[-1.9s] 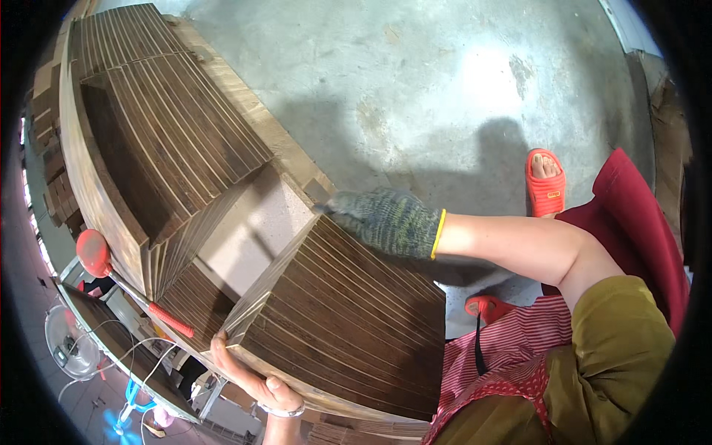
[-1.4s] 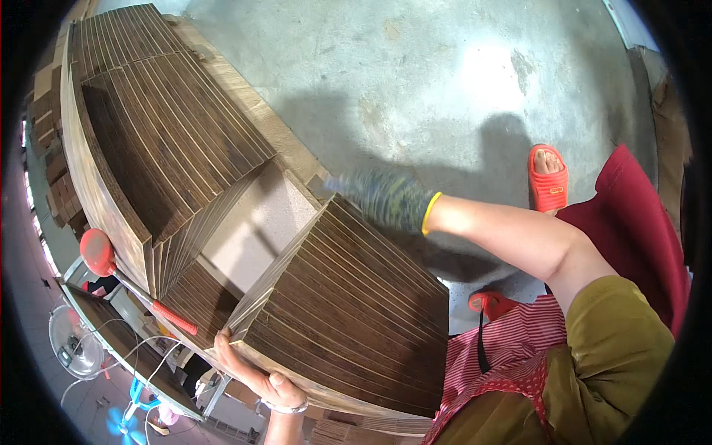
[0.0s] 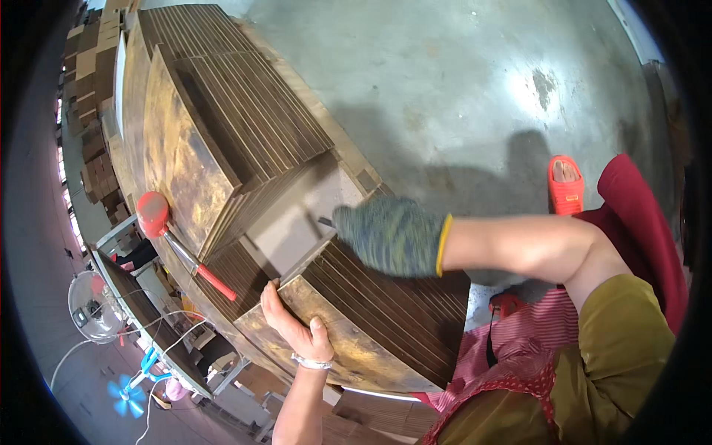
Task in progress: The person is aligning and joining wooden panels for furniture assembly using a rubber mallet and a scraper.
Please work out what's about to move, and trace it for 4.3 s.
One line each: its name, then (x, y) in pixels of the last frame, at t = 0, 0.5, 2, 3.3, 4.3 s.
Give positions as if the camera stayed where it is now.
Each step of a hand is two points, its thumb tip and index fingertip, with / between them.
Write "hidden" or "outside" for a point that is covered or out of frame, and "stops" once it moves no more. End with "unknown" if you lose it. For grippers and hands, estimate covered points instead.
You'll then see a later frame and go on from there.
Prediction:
metal scraper blade: (327, 221) (533, 294) (289, 256) (323, 213) (304, 250)
left hand: (317, 315)/(268, 284) (310, 301)/(275, 273) (309, 251)/(309, 253) (318, 263)/(306, 253) (326, 269)/(302, 254)
right hand: (353, 263)/(330, 244) (612, 294)/(549, 304) (327, 275)/(312, 255) (350, 259)/(328, 232) (339, 274)/(328, 260)

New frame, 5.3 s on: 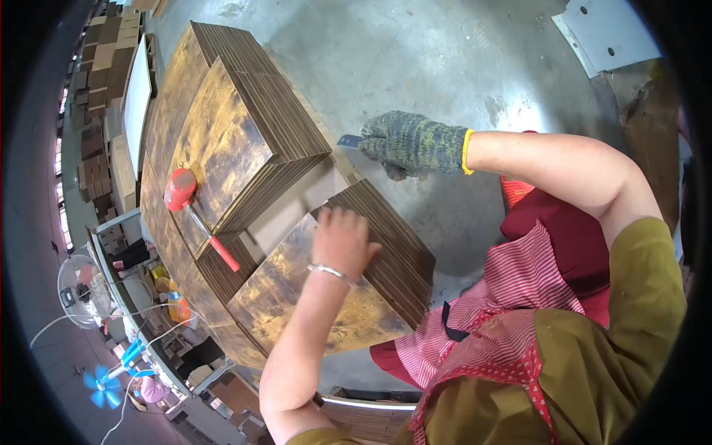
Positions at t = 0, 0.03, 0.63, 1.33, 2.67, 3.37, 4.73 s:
stack of wood-grain panels: (350, 291) (350, 291) (350, 291) (350, 291) hidden (366, 276) (378, 320)
metal scraper blade: (350, 141) (349, 145) (359, 168) (424, 224) hidden hidden hidden
left hand: (376, 244)/(367, 233) (385, 252)/(374, 241) (368, 265)/(358, 241) (360, 342)/(308, 317) (298, 375)/(302, 369) (335, 369)/(342, 362) (322, 336)/(335, 327)
right hand: (369, 167)/(359, 152) (365, 165)/(364, 152) (381, 179)/(379, 192) (433, 237)/(436, 244) unknown

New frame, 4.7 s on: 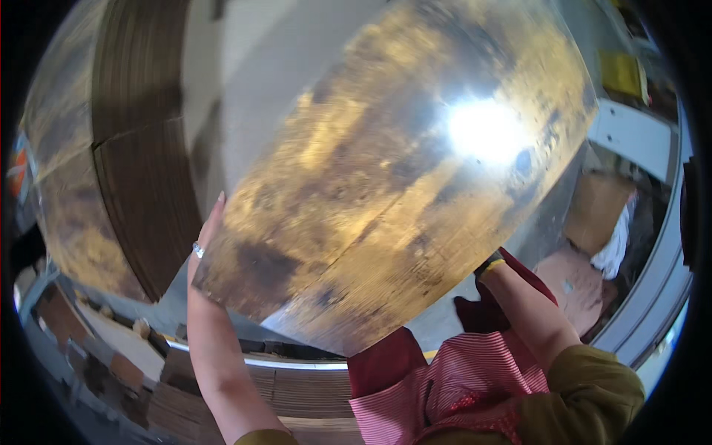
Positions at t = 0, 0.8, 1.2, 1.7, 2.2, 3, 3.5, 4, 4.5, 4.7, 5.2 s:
stack of wood-grain panels: (400, 184) (353, 179) (388, 203) (349, 185) (371, 197) (393, 181) stops
metal scraper blade: hidden hidden (484, 166) (475, 204) (455, 219) (494, 250) (475, 266) (491, 270) (491, 276) stops
left hand: (219, 197)/(245, 189) (337, 207)/(357, 212) (356, 226)/(375, 229) (348, 240)/(367, 241) (310, 266)/(332, 262) unknown
right hand: (452, 204)/(447, 197) (431, 209)/(425, 206) (476, 175)/(469, 173) (468, 211)/(461, 215) (447, 229)/(444, 230) (479, 263)/(472, 256) (457, 276)/(456, 266) (474, 282)/(474, 271) stops

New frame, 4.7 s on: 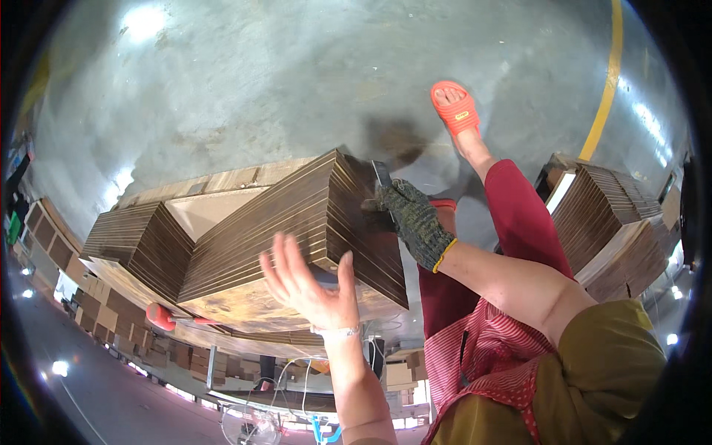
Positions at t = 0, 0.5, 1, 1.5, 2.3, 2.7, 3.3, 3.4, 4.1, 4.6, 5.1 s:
red rubber mallet: (176, 320) (176, 320) (176, 320) (176, 320) (180, 341) (206, 348) (473, 248) (462, 173) (377, 163) (376, 173) (375, 164)
metal scraper blade: (382, 174) (395, 161) (407, 192) (414, 170) hidden hidden (312, 305) (312, 305) hidden hidden hidden
left hand: (334, 253)/(291, 236) (319, 237)/(309, 225) (318, 232)/(304, 220) (221, 336)/(216, 337) (207, 354)/(213, 352) (252, 370)/(254, 360) (359, 340)/(321, 316) (335, 297)/(271, 277) (322, 236)/(302, 218) stops
right hand: (387, 190)/(379, 191) (394, 175)/(386, 182) (413, 196)/(407, 204) (423, 180)/(417, 180) (384, 257)/(365, 237) (324, 295)/(294, 285) (435, 264)/(419, 238) (436, 193)/(427, 175) (371, 178)/(375, 163) (373, 186)/(374, 166) (369, 179)/(368, 162)

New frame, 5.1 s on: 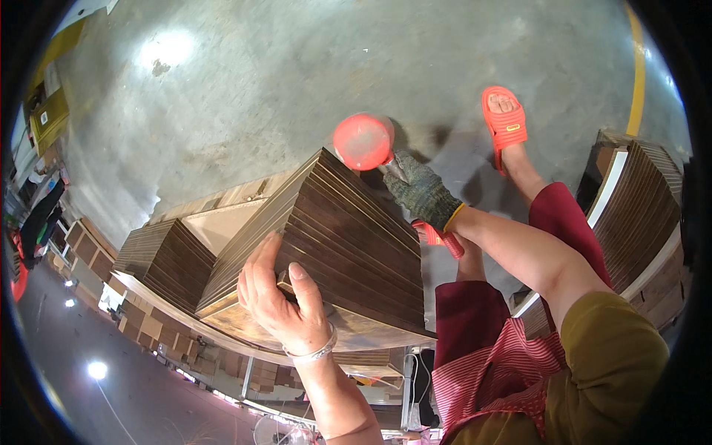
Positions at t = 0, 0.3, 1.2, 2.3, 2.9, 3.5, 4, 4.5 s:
red rubber mallet: (384, 161) (380, 135) (296, 127) (295, 147) (280, 156) (306, 108) (391, 100) (386, 146)
left hand: (297, 261)/(275, 239) (306, 258)/(280, 235) (295, 299)/(252, 262) (310, 289)/(266, 265) (306, 290)/(265, 268) (314, 271)/(273, 259) (305, 269)/(274, 258) (303, 269)/(276, 260)
right hand: (385, 182)/(384, 162) (383, 163)/(381, 142) (351, 145)/(349, 145) (335, 141)/(342, 132) (324, 149)/(323, 143) (345, 106)/(343, 106) (422, 108)/(415, 104) (408, 153)/(404, 146)

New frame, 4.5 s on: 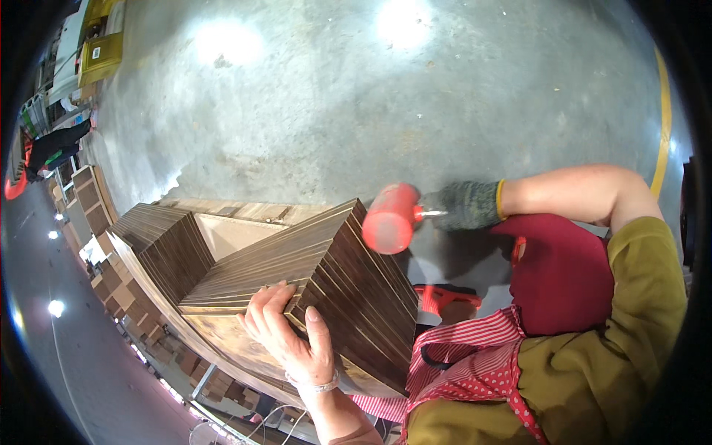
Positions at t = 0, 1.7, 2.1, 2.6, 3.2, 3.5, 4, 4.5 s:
red rubber mallet: (415, 214) (397, 172) (400, 202) (390, 168) (361, 172) (358, 170) (364, 173) (354, 185)
right hand: (432, 224)/(429, 216) (397, 188)/(413, 191) (396, 215)/(410, 228) (401, 185)/(400, 183) (382, 176)/(368, 175) (383, 173)/(367, 171) (386, 179)/(380, 177) (391, 193)/(370, 189)

